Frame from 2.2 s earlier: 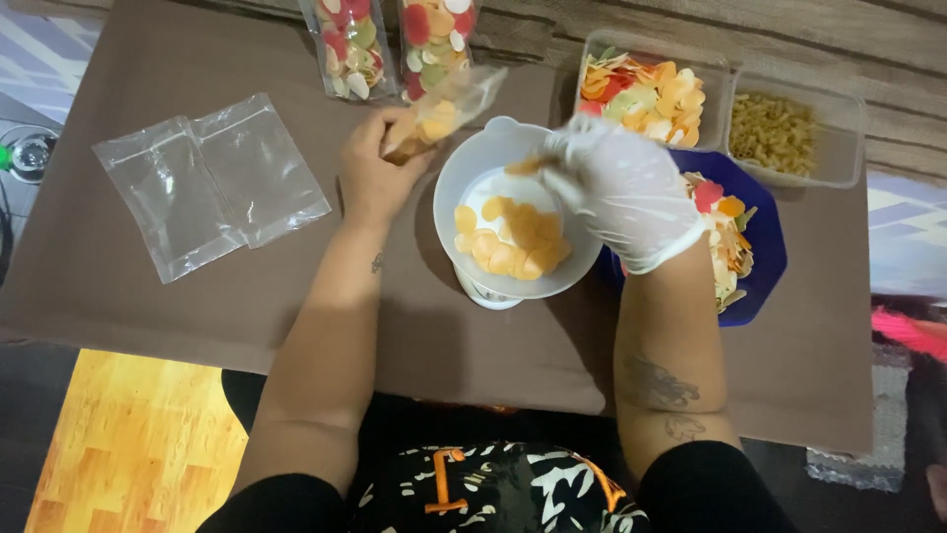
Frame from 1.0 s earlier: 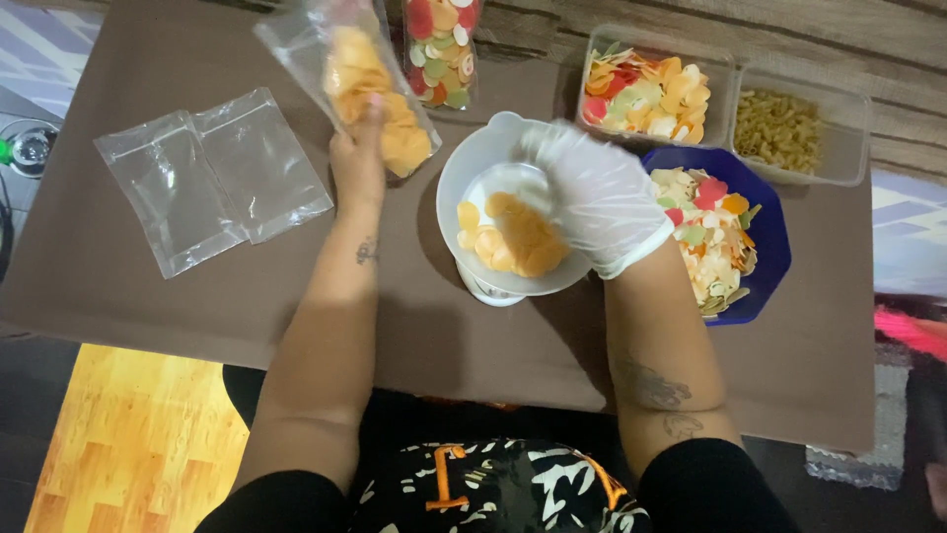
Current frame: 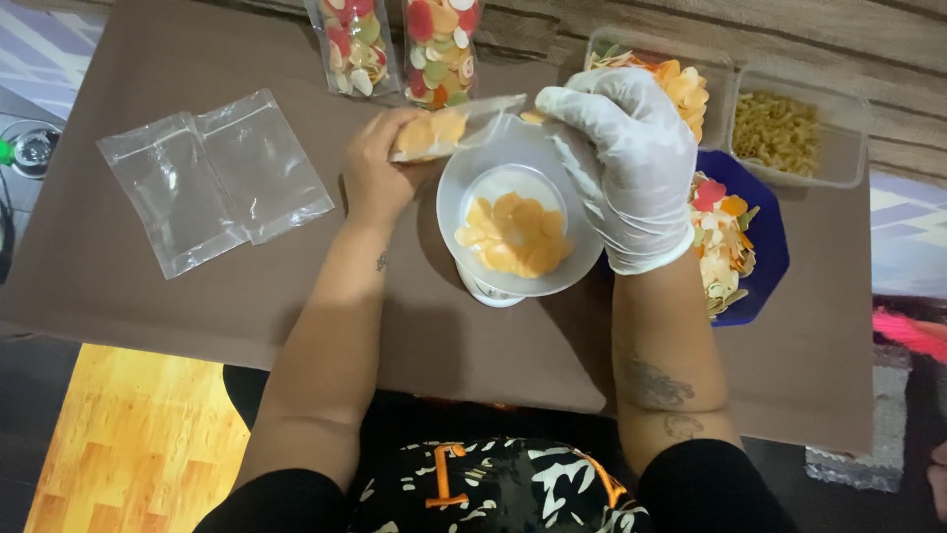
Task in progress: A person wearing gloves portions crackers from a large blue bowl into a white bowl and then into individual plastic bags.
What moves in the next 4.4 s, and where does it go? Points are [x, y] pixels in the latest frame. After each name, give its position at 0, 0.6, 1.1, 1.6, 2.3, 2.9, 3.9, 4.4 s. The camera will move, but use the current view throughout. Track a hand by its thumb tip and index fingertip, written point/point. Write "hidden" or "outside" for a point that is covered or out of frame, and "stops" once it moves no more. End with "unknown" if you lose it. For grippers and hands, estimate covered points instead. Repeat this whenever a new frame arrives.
clear plastic bag of orange crackers: [451, 127] [450, 137] [355, 87] [357, 87] [453, 132] [453, 128] stops
left hand: [455, 156]/[424, 119] [458, 157]/[428, 119] [399, 101]/[373, 102] [412, 119]/[385, 107] [451, 156]/[429, 121] [442, 150]/[426, 121] [430, 159]/[422, 122] [440, 154]/[425, 123]
right hand: [543, 111]/[548, 102] [516, 125]/[500, 116] [513, 219]/[518, 193] [534, 224]/[535, 218] [529, 116]/[525, 109] [522, 165]/[520, 144] [502, 215]/[520, 201] [514, 206]/[522, 191]

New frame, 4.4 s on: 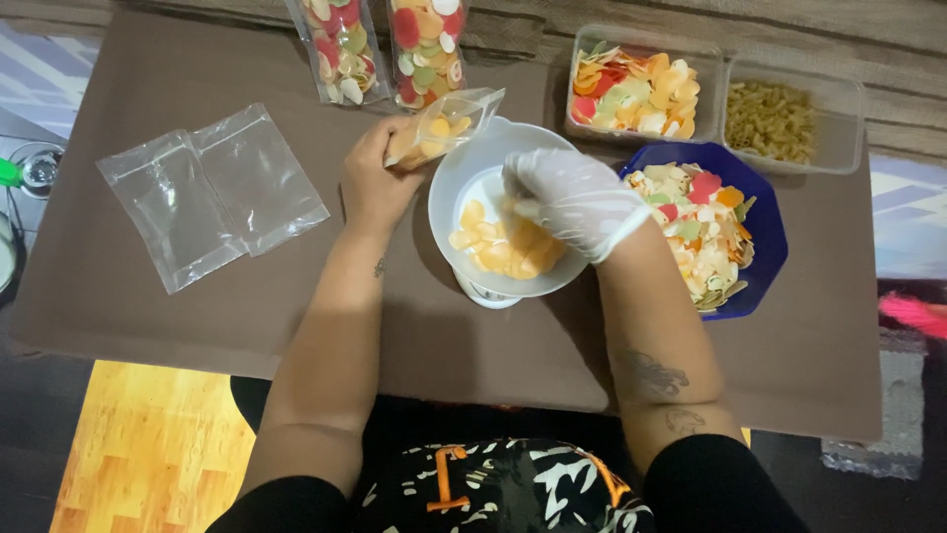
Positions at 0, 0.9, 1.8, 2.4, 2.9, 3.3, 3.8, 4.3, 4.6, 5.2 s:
clear plastic bag of orange crackers: [442, 127] [445, 141] [374, 103] [443, 136] [449, 145] [437, 135] [339, 97] [398, 108] [430, 123] [443, 142]
pinch of orange crackers: hidden hidden hidden [524, 138] [493, 135] hidden hidden hidden hidden hidden
left hand: [433, 158]/[416, 128] [447, 161]/[418, 127] [420, 134]/[381, 126] [448, 158]/[419, 130] [450, 168]/[422, 131] [442, 156]/[410, 124] [382, 116]/[361, 111] [423, 149]/[384, 138] [438, 153]/[414, 131] [448, 165]/[419, 130]
right hand: [509, 206]/[516, 191] [509, 140]/[500, 126] [498, 233]/[501, 213] [539, 145]/[544, 124] [508, 128]/[509, 119] [510, 152]/[511, 132] [500, 248]/[526, 216] [507, 250]/[517, 230] [515, 183]/[520, 172] [514, 124]/[497, 115]

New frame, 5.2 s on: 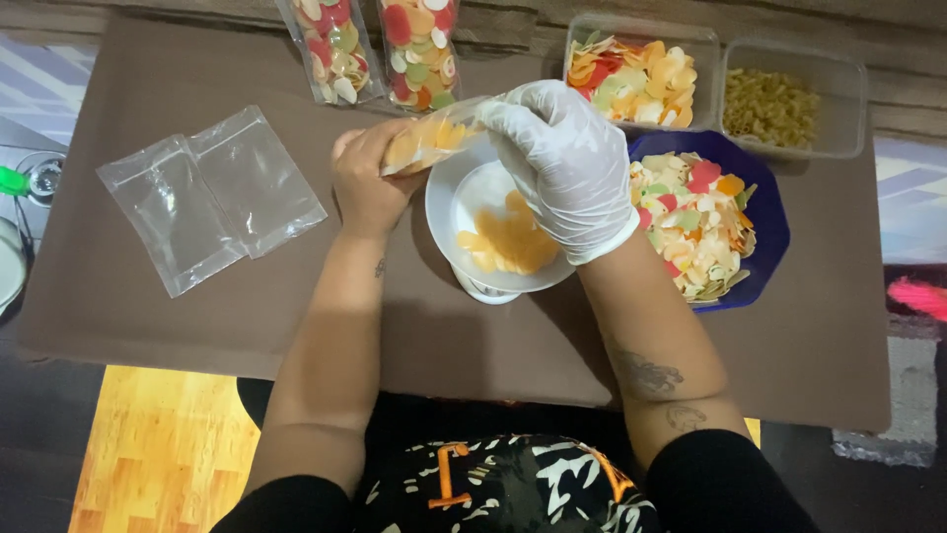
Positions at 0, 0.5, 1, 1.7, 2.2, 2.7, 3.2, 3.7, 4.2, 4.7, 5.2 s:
clear plastic bag of orange crackers: [435, 138] [434, 138] [321, 97] [335, 106] [353, 102] [410, 109] [429, 132] [434, 138] [417, 125] [325, 102] [340, 102]
pinch of orange crackers: hidden hidden hidden hidden hidden [503, 172] [503, 118] [474, 132] hidden hidden hidden
left hand: [441, 161]/[411, 127] [441, 160]/[410, 126] [350, 109]/[353, 105] [367, 117]/[350, 99] [405, 134]/[374, 109] [427, 142]/[397, 120] [425, 151]/[403, 119] [428, 160]/[407, 122] [424, 146]/[391, 117] [377, 117]/[348, 104] [391, 124]/[358, 97]
right hand: [503, 117]/[485, 108] [500, 117]/[485, 102] [500, 165]/[487, 141] [491, 252]/[485, 229] [491, 230]/[487, 219] [501, 171]/[491, 167] [526, 102]/[531, 121] [495, 123]/[481, 113] [510, 121]/[489, 105] [476, 232]/[486, 212] [480, 226]/[480, 221]

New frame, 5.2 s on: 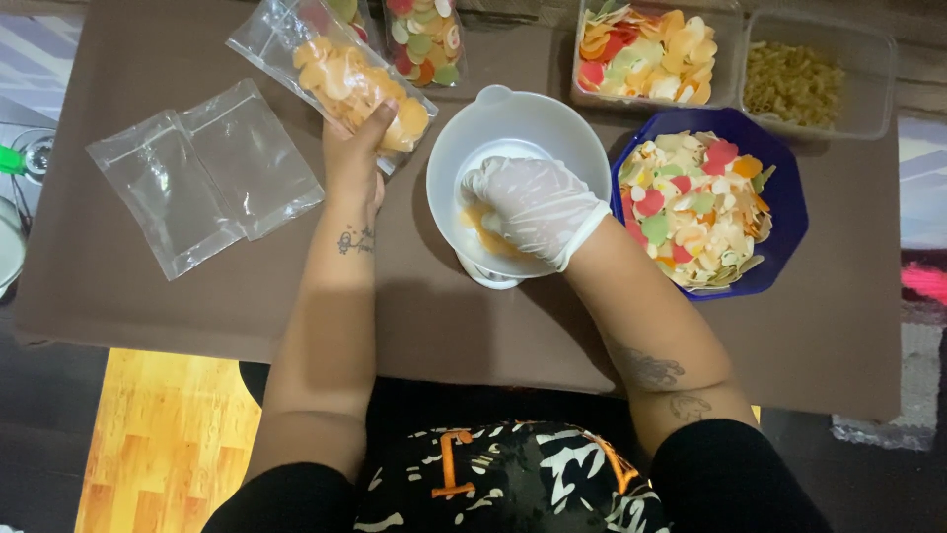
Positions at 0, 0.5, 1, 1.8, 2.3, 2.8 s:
clear plastic bag of orange crackers: [337, 77] [363, 67] [436, 108] [334, 75] [345, 71] [325, 59]
pinch of orange crackers: hidden [482, 178] [485, 104] hidden hidden hidden
pinch of orange crackers: hidden hidden hidden hidden [518, 181] [523, 159]
left hand: [391, 101]/[357, 72] [406, 114]/[380, 94] [407, 128]/[406, 87] [387, 99]/[353, 93] [395, 104]/[365, 106] [384, 92]/[339, 76]
right hand: [484, 210]/[484, 205] [493, 192]/[489, 196] [523, 86]/[507, 81] [539, 220]/[538, 196] [537, 219]/[539, 196] [533, 158]/[524, 170]

